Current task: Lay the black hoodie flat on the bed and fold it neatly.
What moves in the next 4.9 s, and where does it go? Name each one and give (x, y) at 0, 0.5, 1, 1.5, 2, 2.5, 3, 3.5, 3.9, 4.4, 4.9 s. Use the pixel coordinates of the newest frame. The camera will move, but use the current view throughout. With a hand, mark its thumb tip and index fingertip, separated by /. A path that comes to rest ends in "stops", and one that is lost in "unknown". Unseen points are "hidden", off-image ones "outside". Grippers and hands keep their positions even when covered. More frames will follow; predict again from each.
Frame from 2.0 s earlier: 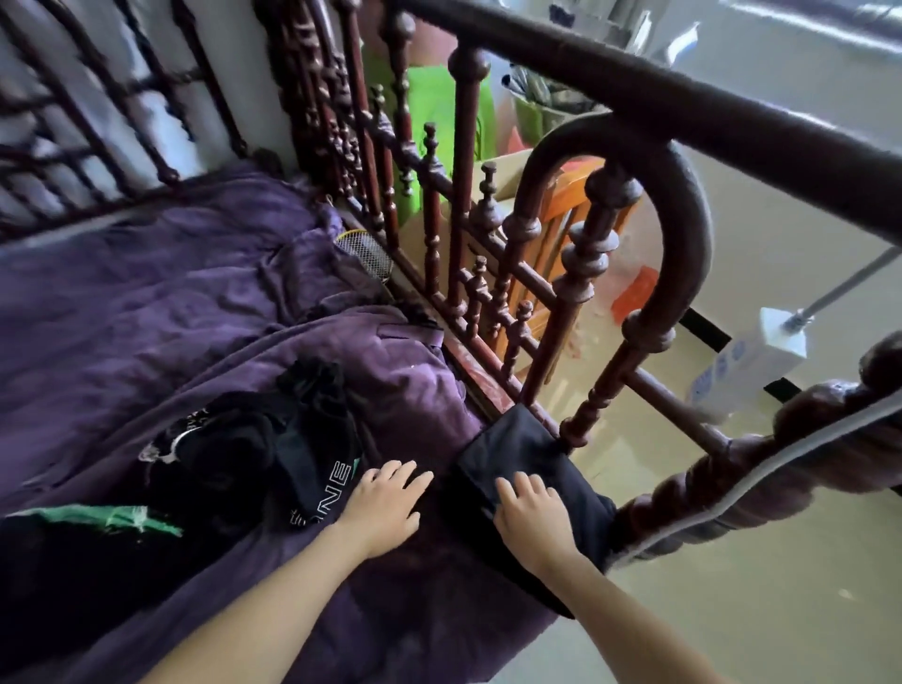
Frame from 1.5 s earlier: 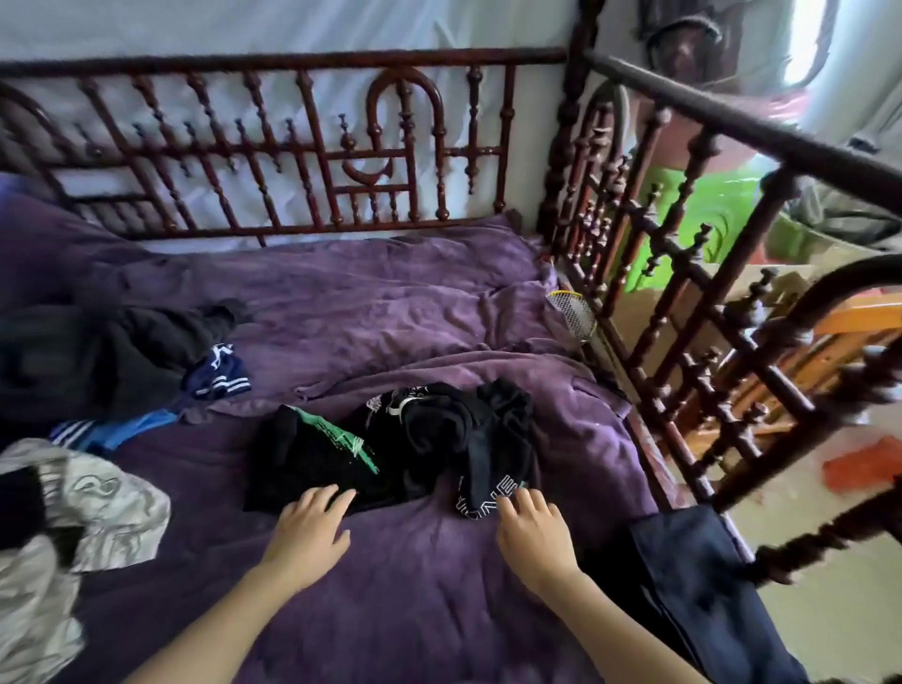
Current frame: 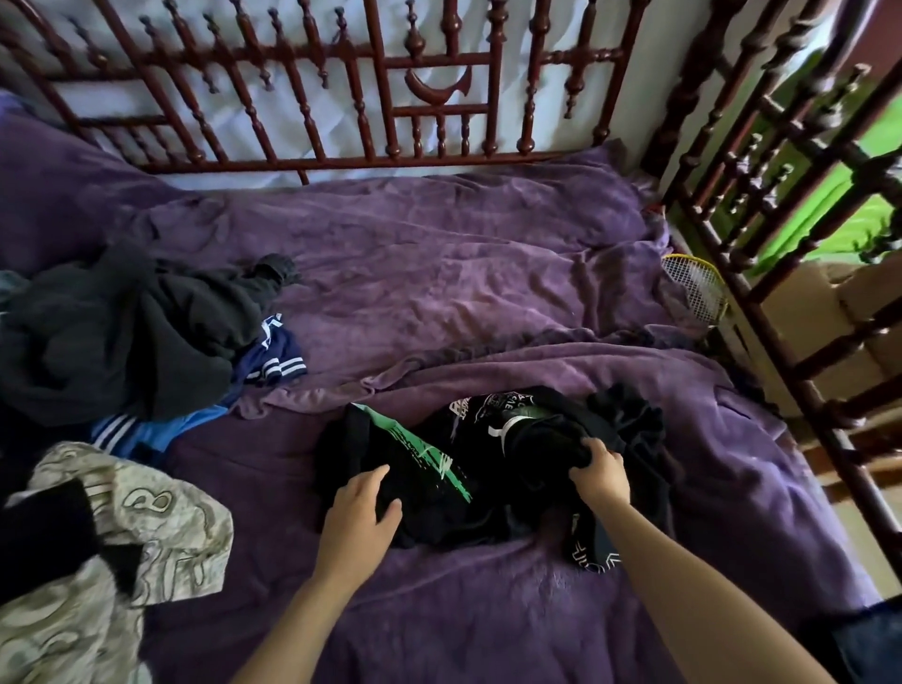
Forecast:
black sweatshirt with green and white graphics: (479, 465) (481, 485) (400, 574) (374, 579) (440, 571) (431, 645) outside outside outside outside (228, 573)
left hand: (396, 492)/(386, 455) (423, 485)/(414, 440) (395, 447)/(392, 440) (392, 471)/(384, 374) (273, 449)/(260, 442) (357, 472)/(357, 517) (254, 594)/(266, 593) outside outside unknown
right hand: (575, 471)/(583, 442) (607, 410)/(588, 394) (491, 369)/(433, 368) unknown

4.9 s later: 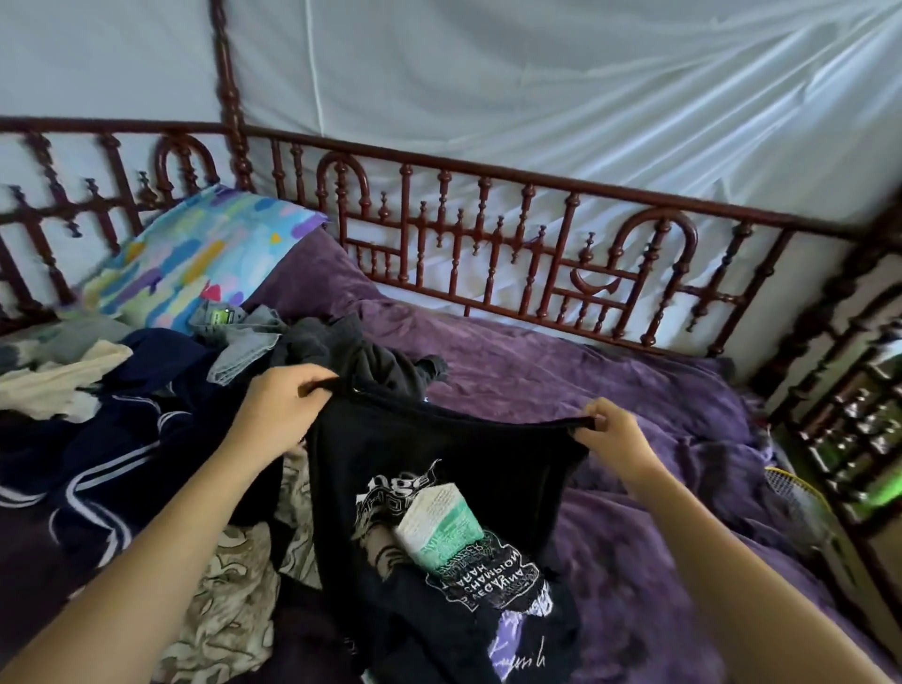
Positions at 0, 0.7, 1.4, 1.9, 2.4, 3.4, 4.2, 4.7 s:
black sweatshirt with green and white graphics: (444, 536) (562, 338) (519, 533) (517, 474) (486, 540) (488, 522) (510, 560) (515, 563)
left hand: (324, 388)/(344, 383) (333, 70)/(352, 51) (398, 375)/(407, 361) (494, 406)/(485, 356) (416, 627)/(397, 604) (400, 648)/(384, 624) (413, 593)/(391, 578) (382, 595)/(386, 592)
right hand: (578, 437)/(587, 428) outside (671, 438)/(670, 431) (605, 405)/(636, 381) outside (552, 640)/(559, 645) outside outside

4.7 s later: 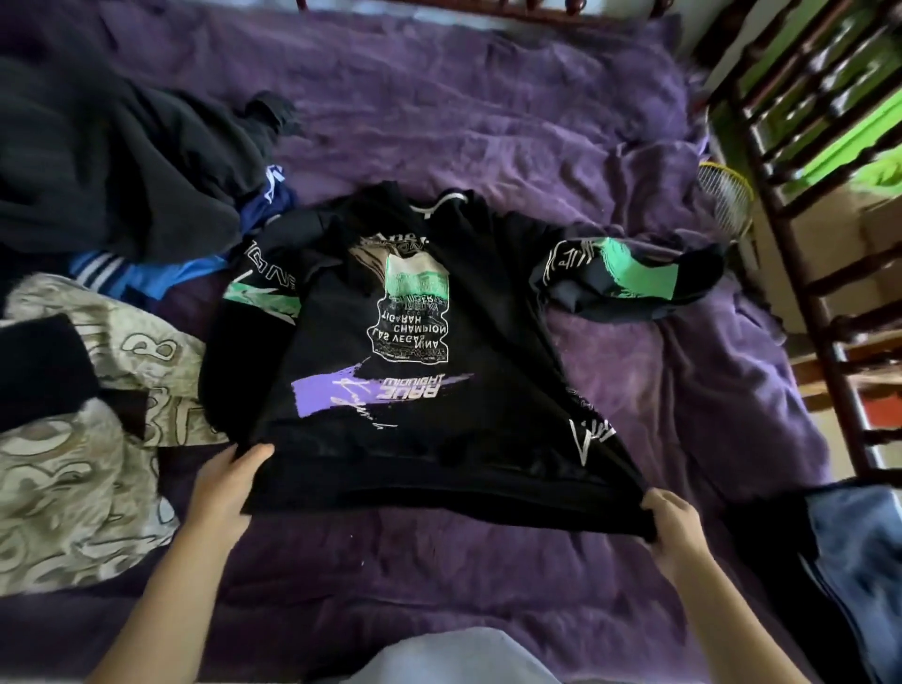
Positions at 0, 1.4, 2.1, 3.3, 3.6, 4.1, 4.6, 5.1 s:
black sweatshirt with green and white graphics: (430, 360) (408, 386) (440, 357) (445, 383) (427, 392) (419, 406) (411, 403) (418, 407)
left hand: (274, 443)/(278, 438) (460, 355)/(434, 332) (512, 332)/(492, 316) (351, 359)/(374, 306) (320, 401)/(334, 345) (306, 490)/(304, 472) (288, 516)/(298, 485) (300, 451)/(294, 433)
right hand: (641, 507)/(639, 499) (672, 293)/(678, 314) (877, 243)/(892, 247) (565, 378)/(568, 330) (579, 387)/(562, 370) (525, 324)/(524, 304) (520, 286)/(514, 269) (497, 366)/(482, 330)

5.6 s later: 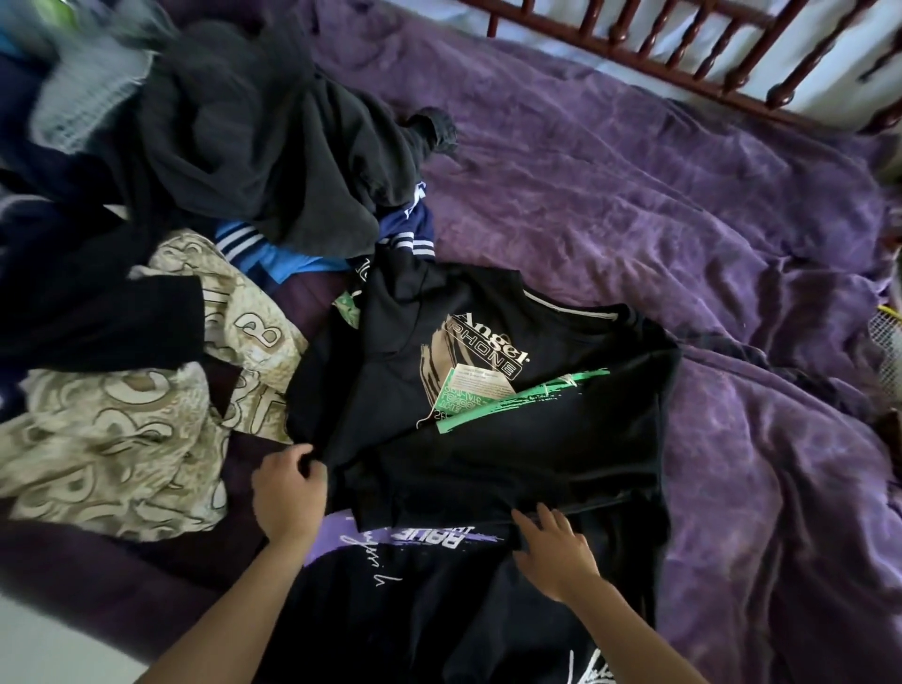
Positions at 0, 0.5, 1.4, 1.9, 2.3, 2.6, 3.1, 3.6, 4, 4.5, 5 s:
black sweatshirt with green and white graphics: (479, 487) (474, 484) (456, 509) (483, 495) (483, 490) (492, 470) (503, 427) (517, 424) (477, 517) (479, 516) (488, 512)
left hand: (311, 465)/(305, 449) (323, 425)/(318, 435) (530, 480)/(568, 406) (394, 510)/(400, 520) (360, 462)/(367, 470) (373, 378)/(379, 383) (450, 286)/(424, 272) (411, 282)/(427, 267) (323, 423)/(342, 413) (388, 401)/(399, 345) (388, 336)/(395, 327)
right hand: (512, 547)/(512, 502) (480, 552)/(490, 510) (583, 388)/(518, 399) (543, 593)/(564, 583) (561, 586)/(559, 581) (627, 493)/(645, 480) (655, 356)/(673, 352) (697, 393)/(720, 381) (657, 539)/(633, 501) (646, 470)/(650, 429) (702, 482)/(710, 475)

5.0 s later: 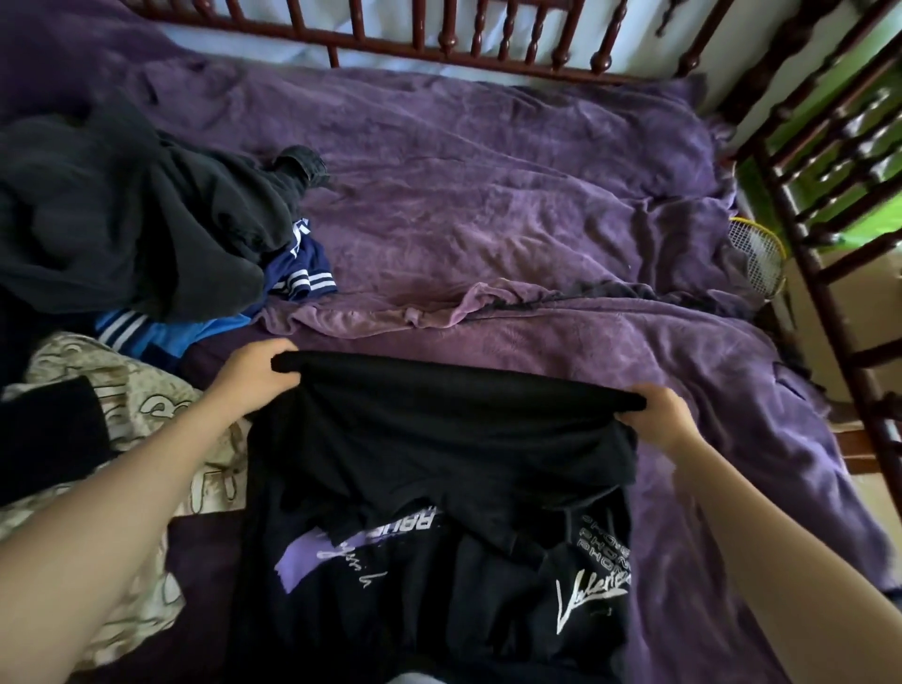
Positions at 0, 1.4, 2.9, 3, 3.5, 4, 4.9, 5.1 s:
black sweatshirt with green and white graphics: (444, 508) (441, 615) (319, 604) (317, 606) (321, 600) (307, 594) outside outside
left hand: (296, 374)/(299, 364) outside/(319, 623) outside/(308, 621) outside/(302, 621) (275, 681)/(310, 590) outside/(306, 619) (727, 449)/(820, 436) outside
right hand: (618, 414)/(624, 405) (594, 662)/(598, 657) outside/(376, 632) outside/(379, 627) outside/(382, 601) (409, 638)/(391, 589) outside outside

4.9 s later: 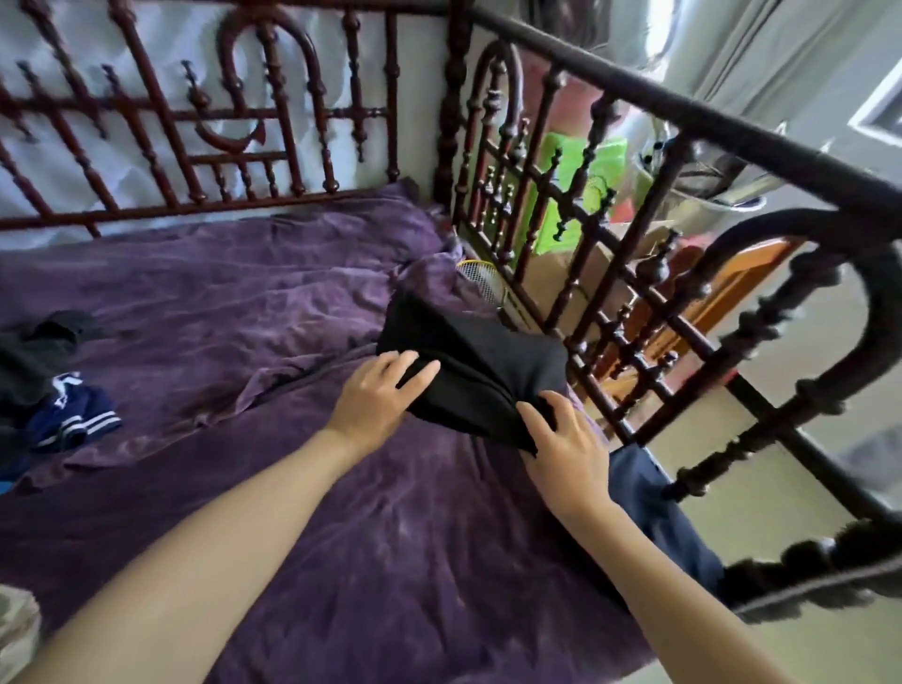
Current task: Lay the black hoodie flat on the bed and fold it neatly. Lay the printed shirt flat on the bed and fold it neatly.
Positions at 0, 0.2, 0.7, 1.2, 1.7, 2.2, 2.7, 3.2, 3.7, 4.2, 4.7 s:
black sweatshirt with green and white graphics: (476, 369) (594, 357) (656, 498) (633, 519) (648, 539) (663, 539) (663, 539) hidden hidden hidden hidden
left hand: (376, 401)/(420, 369) (497, 368)/(522, 360) (557, 543)/(594, 511) (505, 519)/(526, 474) (515, 536)/(528, 490) (522, 542)/(528, 496) (437, 510)/(428, 462) outside unknown
right hand: (535, 485)/(525, 429) (623, 472)/(614, 422) (650, 652)/(674, 596) (668, 506)/(720, 506) (708, 571)/(770, 576) (646, 548)/(664, 512) (552, 529)/(564, 484) outside/(101, 628) outside outside outside

